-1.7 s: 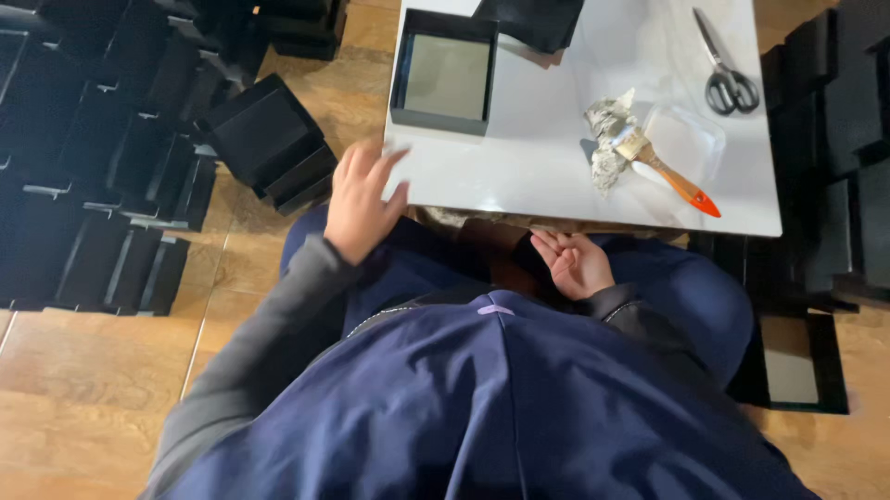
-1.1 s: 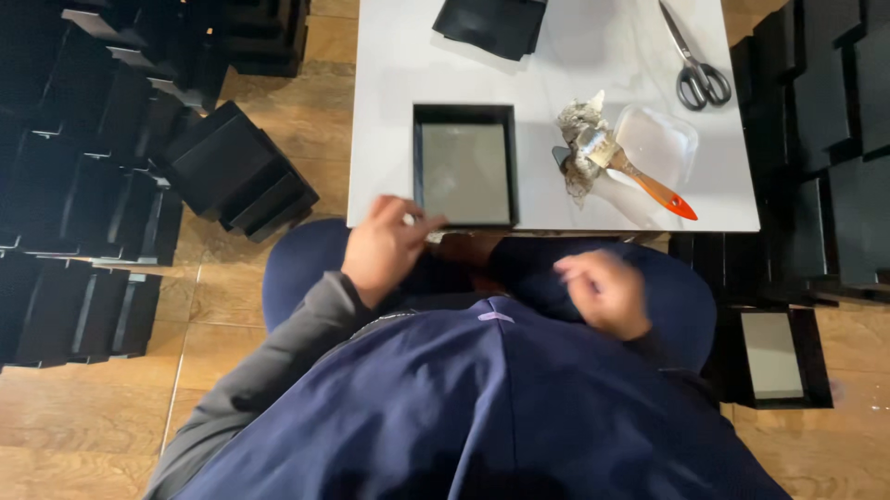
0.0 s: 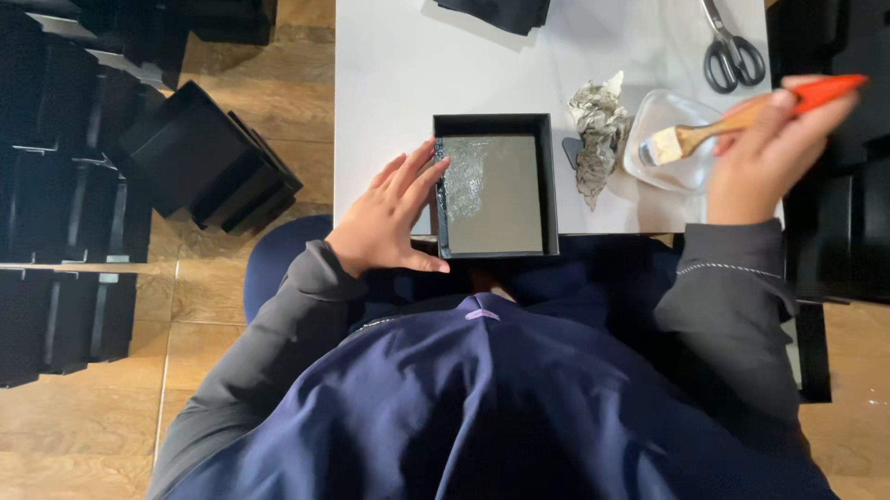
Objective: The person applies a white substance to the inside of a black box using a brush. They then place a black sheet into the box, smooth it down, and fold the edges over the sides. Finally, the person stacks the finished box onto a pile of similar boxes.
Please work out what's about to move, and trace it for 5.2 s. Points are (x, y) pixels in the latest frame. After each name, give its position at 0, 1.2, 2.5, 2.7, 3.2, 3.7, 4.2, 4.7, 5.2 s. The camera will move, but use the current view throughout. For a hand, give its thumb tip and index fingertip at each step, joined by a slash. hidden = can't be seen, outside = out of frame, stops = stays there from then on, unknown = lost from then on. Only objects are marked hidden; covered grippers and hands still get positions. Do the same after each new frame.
brush with orange handle: (744, 119) (549, 199) (504, 149) (504, 201) (541, 189) (555, 194) (526, 154) (555, 202) (541, 217)
left hand: (450, 277)/(444, 162) (450, 280)/(440, 153) (453, 275)/(442, 146) (452, 275)/(441, 144) (449, 274)/(436, 152) (451, 267)/(438, 144) (452, 276)/(441, 151) stops
right hand: (793, 94)/(799, 80) (539, 192)/(532, 194) (496, 157)/(491, 156) (490, 212)/(487, 206) (541, 184)/(517, 191) (551, 191)/(545, 196) (514, 156)/(513, 153) (542, 192)/(535, 197) (524, 217)/(532, 214)

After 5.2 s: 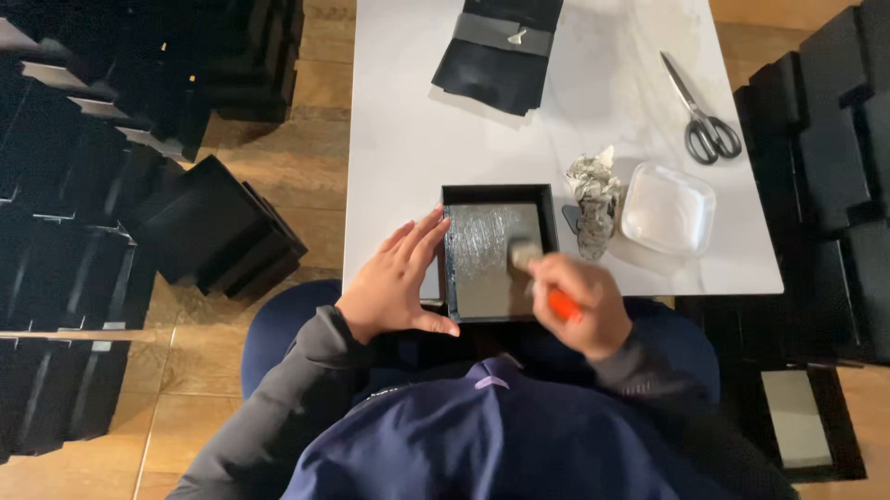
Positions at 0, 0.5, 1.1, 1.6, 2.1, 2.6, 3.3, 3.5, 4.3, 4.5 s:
brush with orange handle: (547, 283) (505, 263) (504, 259) (558, 244) (550, 254) (526, 272) (527, 291) (551, 245) (590, 288) (690, 252)
left hand: (457, 346)/(447, 223) (460, 346)/(448, 221) (459, 345)/(448, 220) (459, 344)/(447, 221) (459, 345)/(447, 220) (460, 341)/(443, 222) (461, 340)/(446, 221) (465, 338)/(448, 220) (463, 346)/(447, 223) (453, 296)/(438, 196)
right hand: (530, 284)/(538, 280) (491, 274)/(495, 261) (487, 264)/(496, 255) (552, 246)/(546, 238) (539, 253)/(537, 253) (509, 270)/(523, 289) (522, 294)/(514, 300) (542, 245)/(537, 250) (572, 275)/(569, 291) (750, 229)/(693, 242)

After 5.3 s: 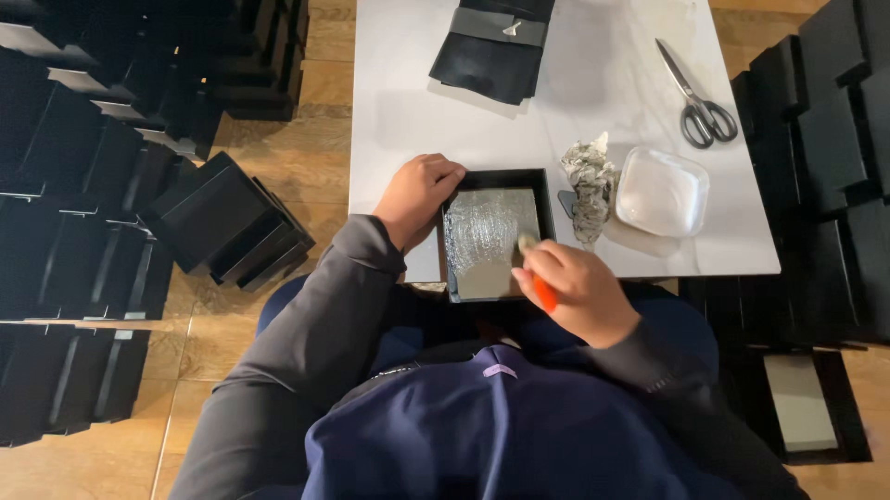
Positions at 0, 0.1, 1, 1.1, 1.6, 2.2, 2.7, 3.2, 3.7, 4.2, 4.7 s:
open black box with grey bottom: (498, 236) (497, 237) (471, 207) (469, 208) (497, 240) stops
brush with orange handle: (535, 272) (555, 274) (700, 164) (712, 172) (526, 245) (506, 220) (508, 226) (525, 255) (552, 227) (541, 246) (525, 236)
left hand: (462, 173)/(465, 177) (462, 176)/(464, 178) (410, 207)/(410, 185) (395, 195)/(400, 177) (443, 253)/(445, 206) (450, 275)/(450, 221) (446, 256)/(451, 204) stops
right hand: (523, 266)/(531, 274) (533, 263)/(546, 269) (695, 157)/(713, 150) (718, 157)/(730, 158) (512, 244)/(502, 235) (496, 230)/(492, 219) (494, 234)/(487, 225) (508, 256)/(509, 265) (542, 227)/(531, 226) (526, 244)/(525, 245) (509, 237)/(507, 233)

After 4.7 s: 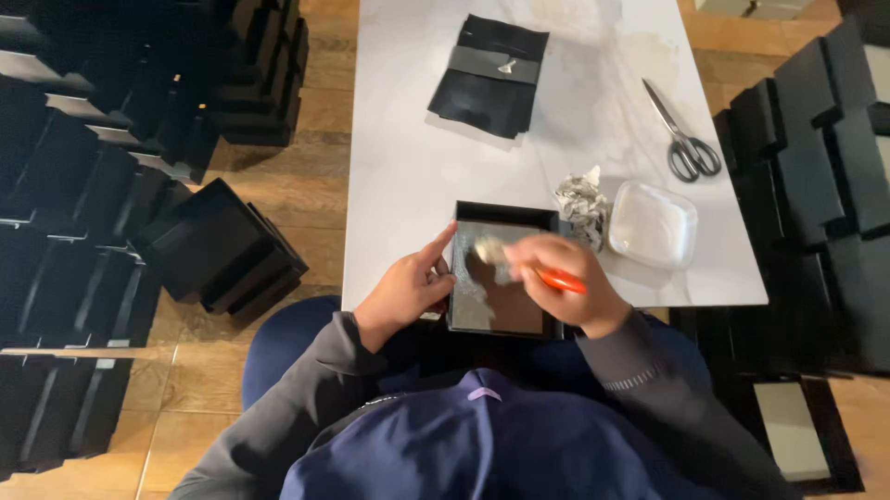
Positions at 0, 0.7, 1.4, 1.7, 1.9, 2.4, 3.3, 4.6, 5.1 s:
open black box with grey bottom: (505, 271) (504, 270) (504, 270) (506, 268) (507, 268) (506, 268) (507, 269) (497, 261) (487, 261)
brush with orange handle: (531, 268) (514, 269) (541, 286) (546, 269) (530, 287) (521, 265) (502, 250) (688, 246) (530, 265)
left hand: (451, 282)/(454, 229) (451, 280)/(452, 229) (453, 281)/(454, 230) (452, 282)/(451, 229) (452, 282)/(451, 227) (453, 282)/(452, 226) (451, 284)/(454, 222) (437, 289)/(443, 237) (444, 270)/(428, 205)
right hand: (516, 269)/(513, 265) (502, 271)/(496, 259) (531, 290)/(526, 279) (538, 272)/(533, 258) (517, 288)/(515, 276) (506, 266)/(510, 256) (494, 254)/(496, 262) (711, 232)/(673, 236) (511, 270)/(511, 256)

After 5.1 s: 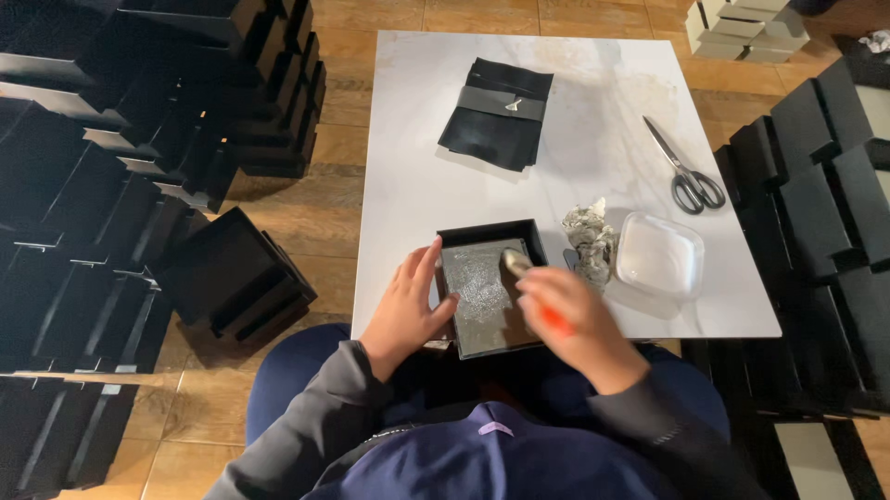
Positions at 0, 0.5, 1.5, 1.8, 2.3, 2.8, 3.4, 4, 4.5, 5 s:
brush with orange handle: (538, 293) (506, 285) (538, 319) (542, 284) (544, 298) (543, 287) (516, 297) (561, 284) (682, 300) (662, 277)
left hand: (453, 298)/(438, 235) (456, 300)/(438, 238) (461, 295)/(445, 235) (461, 297)/(444, 237) (461, 292)/(445, 234) (460, 294)/(444, 234) (460, 293)/(446, 236) (460, 296)/(445, 238) (455, 236)/(459, 231) (420, 293)/(417, 268)
right hand: (520, 298)/(519, 284) (495, 289)/(493, 279) (525, 326)/(519, 328) (526, 293)/(524, 284) (527, 303)/(527, 310) (532, 298)/(522, 294) (510, 314)/(494, 307) (544, 289)/(537, 285) (713, 310)/(696, 299) (687, 277)/(673, 289)

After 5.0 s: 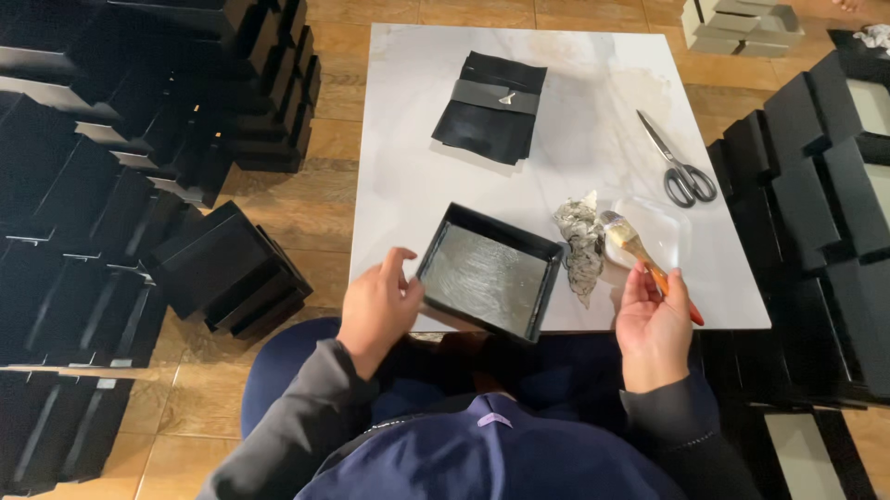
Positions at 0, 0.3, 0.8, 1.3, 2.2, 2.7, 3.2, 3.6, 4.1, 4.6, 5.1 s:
brush with orange handle: (652, 267) (648, 267) hidden hidden (698, 245) (688, 210) (655, 248) (497, 290) (487, 271) (470, 276) (516, 304)
left hand: (413, 283)/(410, 258) (423, 282)/(414, 254) (417, 280)/(413, 256) (418, 281)/(416, 257) (442, 352)/(423, 245) (448, 365)/(432, 248) (449, 364)/(433, 248) (451, 367)/(440, 249) (450, 366)/(439, 250) (449, 367)/(433, 247) (450, 366)/(432, 245)
right hand: (677, 266)/(663, 278) (611, 266)/(600, 273) (500, 159)/(487, 132) (481, 161)/(491, 154) (725, 276)/(735, 257) (719, 191)/(715, 191) (695, 248)/(687, 239) (489, 308)/(476, 295) (472, 286)/(469, 275) (465, 284)/(465, 275) (514, 316)/(509, 308)

